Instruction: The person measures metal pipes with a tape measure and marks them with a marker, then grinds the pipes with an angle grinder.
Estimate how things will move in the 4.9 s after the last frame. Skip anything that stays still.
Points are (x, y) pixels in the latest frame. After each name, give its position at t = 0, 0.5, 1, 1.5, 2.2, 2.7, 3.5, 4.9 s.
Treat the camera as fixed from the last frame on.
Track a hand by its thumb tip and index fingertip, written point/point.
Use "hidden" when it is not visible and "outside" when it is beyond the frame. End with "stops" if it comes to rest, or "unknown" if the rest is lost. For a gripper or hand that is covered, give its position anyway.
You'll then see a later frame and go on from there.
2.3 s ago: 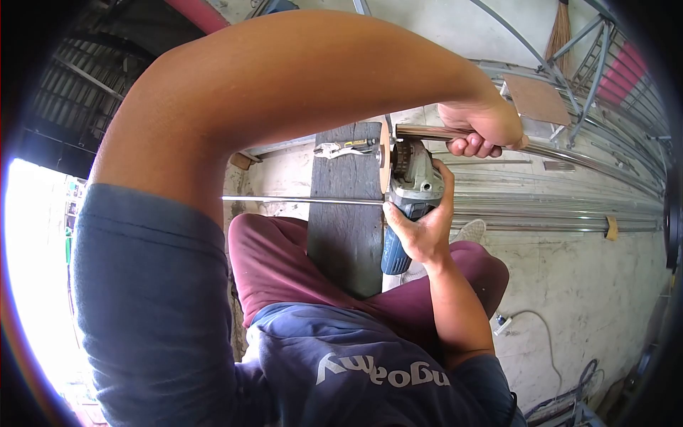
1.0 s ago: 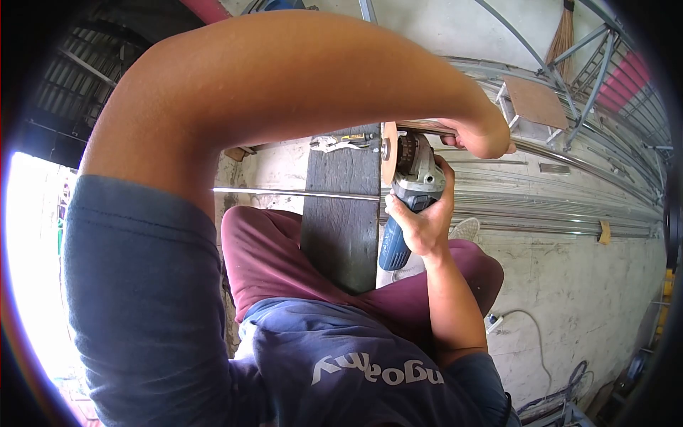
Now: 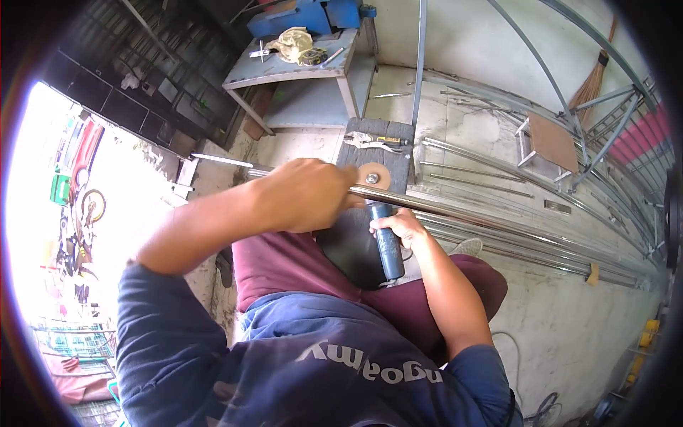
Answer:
blue angle grinder: (382, 219) (347, 217) (359, 223) stops
long shiny metal pipe: (448, 211) (348, 251) (327, 250) (272, 247) (310, 247) (352, 258) (371, 252) (246, 241)
black and yellow tape measure: (313, 57) (313, 57) (313, 57) (313, 57) (313, 57) (313, 57) (318, 52) (277, 285)
white marker pen: (333, 56) (333, 56) (333, 56) (333, 56) (333, 56) (337, 52) (316, 40) (315, 225)
left hand: (348, 199)/(337, 188) (232, 212)/(228, 205) (169, 200)/(166, 191) (152, 193)/(148, 185) (194, 189)/(205, 173) (327, 63)/(326, 61) (331, 58)/(309, 52) (293, 225)/(297, 263)
right hand: (372, 224)/(375, 225) (356, 233)/(360, 218) (317, 284)/(311, 257) (467, 280)/(476, 285) (370, 271)/(387, 250) (437, 257)/(445, 245) (449, 247)/(453, 238) (315, 230)/(304, 213)

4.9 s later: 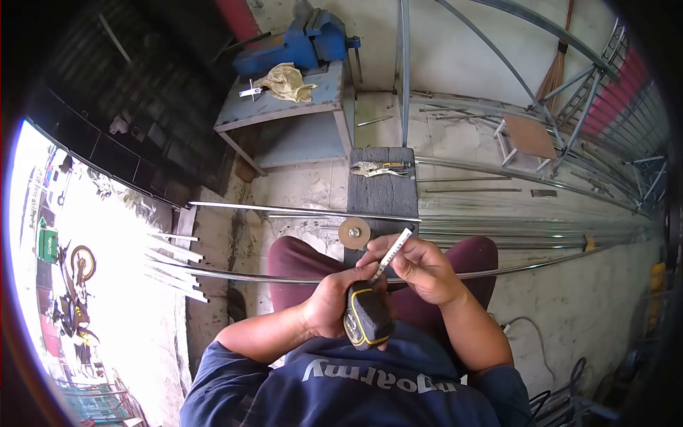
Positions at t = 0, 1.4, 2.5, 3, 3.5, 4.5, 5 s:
long shiny metal pipe: (320, 281) (320, 281) (320, 281) (320, 281) (320, 281) (377, 263) (354, 247)
black and yellow tape measure: (366, 315) (341, 329) (322, 257) (335, 292) (359, 276) (464, 268) (457, 239)
white marker pen: (393, 252) (374, 282) (456, 263) (349, 298) (391, 274) (463, 269) (457, 237)
left hand: (367, 256)/(379, 289) (357, 282)/(355, 292) (283, 213)/(305, 223) (331, 271)/(332, 263) (229, 283)/(217, 278) (206, 247)/(220, 245) (184, 235)/(197, 232)
right hand: (396, 255)/(377, 243) (393, 280)/(389, 266) (422, 246)/(434, 223) (340, 296)/(340, 286) (384, 276)/(389, 255) (461, 267)/(469, 259) (454, 236)/(462, 230)

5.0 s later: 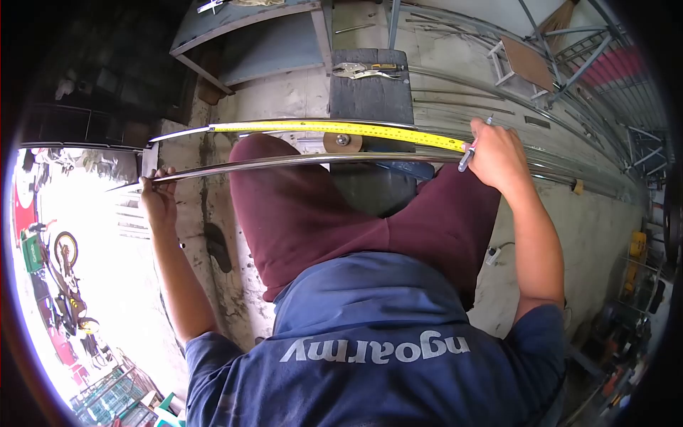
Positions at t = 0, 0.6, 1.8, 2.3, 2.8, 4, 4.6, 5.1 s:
long shiny metal pipe: (341, 157) (295, 148) (257, 147) (262, 145) (266, 145) (387, 146) (362, 145) (363, 145)
black and yellow tape measure: (475, 149) (390, 113) (442, 140) (438, 134) (437, 133) (454, 140) (479, 140) (501, 149)
white marker pen: (473, 147) (392, 112) (472, 144) (463, 145) (462, 145) (453, 138) (486, 142) (501, 159)
left hand: (142, 178)/(157, 170) (147, 174)/(146, 181) (113, 159)/(104, 156) (104, 167)/(95, 165) (104, 170)/(96, 168) (231, 137)/(227, 126) (239, 137)/(232, 135) (244, 138)/(238, 136)
right hand: (468, 146)/(478, 140) (386, 114)/(394, 96) (456, 127)/(468, 126) (445, 124)/(458, 119) (443, 123)/(456, 118) (442, 137)/(452, 129) (470, 139)/(482, 133) (488, 148)/(504, 146)

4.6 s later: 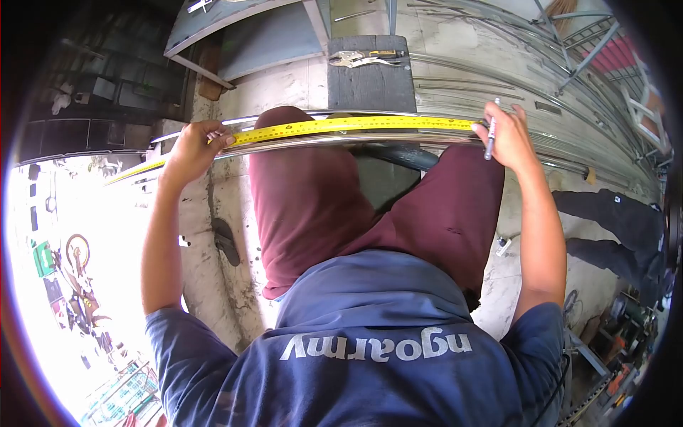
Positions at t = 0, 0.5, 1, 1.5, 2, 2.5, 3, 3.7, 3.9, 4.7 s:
long shiny metal pipe: (357, 138) (359, 138) (357, 140) (354, 140) (358, 141) (362, 138) (365, 138) (368, 138) (368, 138) (427, 145)
black and yellow tape measure: (483, 129) (508, 140) (507, 152) (504, 150) (513, 151) stops
white marker pen: (492, 131) (509, 149) (524, 150) (534, 143) (473, 135) (443, 157) (429, 162) (425, 162) (427, 162) (512, 165)
left hand: (230, 137)/(224, 135) (235, 138)/(230, 135) (236, 138)/(231, 135) (237, 139)/(232, 137) (237, 140)/(233, 135) (236, 139)/(233, 137) (237, 141)/(232, 137) (237, 140)/(231, 139) (237, 140)/(232, 139) (250, 86)/(242, 92)
right hand: (476, 127)/(488, 121) (495, 137)/(512, 135) (503, 137)/(521, 131) (514, 105)/(500, 95) (431, 126)/(437, 120) (400, 146)/(415, 144) (396, 144)/(410, 143) (395, 142)/(411, 143) (396, 145)/(412, 145) (507, 160)/(531, 149)

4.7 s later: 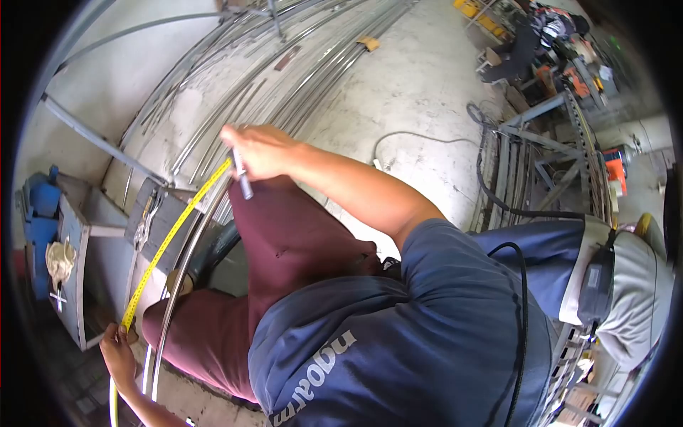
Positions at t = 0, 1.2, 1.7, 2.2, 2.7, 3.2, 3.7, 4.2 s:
long shiny metal pipe: (192, 243) (192, 243) (192, 243) (196, 251) (174, 216) (186, 226) (149, 216) (149, 216)
black and yellow tape measure: (237, 158) (217, 164) (202, 206) (302, 133) (225, 200) (183, 175) (158, 182) (154, 189)
white marker pen: (241, 171) (223, 174) (214, 240) (313, 141) (240, 205) (184, 178) (162, 186) (151, 165)
left hand: (118, 329)/(120, 335) (117, 415)/outside (164, 361)/(108, 344) (148, 384)/(156, 402) (119, 354)/(124, 370) (140, 311)/(143, 320) (146, 223)/(137, 215) (137, 230)/(136, 229)
right hand: (236, 174)/(235, 144) (228, 189)/(210, 151) (217, 229)/(201, 189) (290, 167)/(312, 113) (226, 226)/(220, 177) (184, 189)/(182, 155) (159, 195)/(156, 166) (134, 160)/(144, 180)

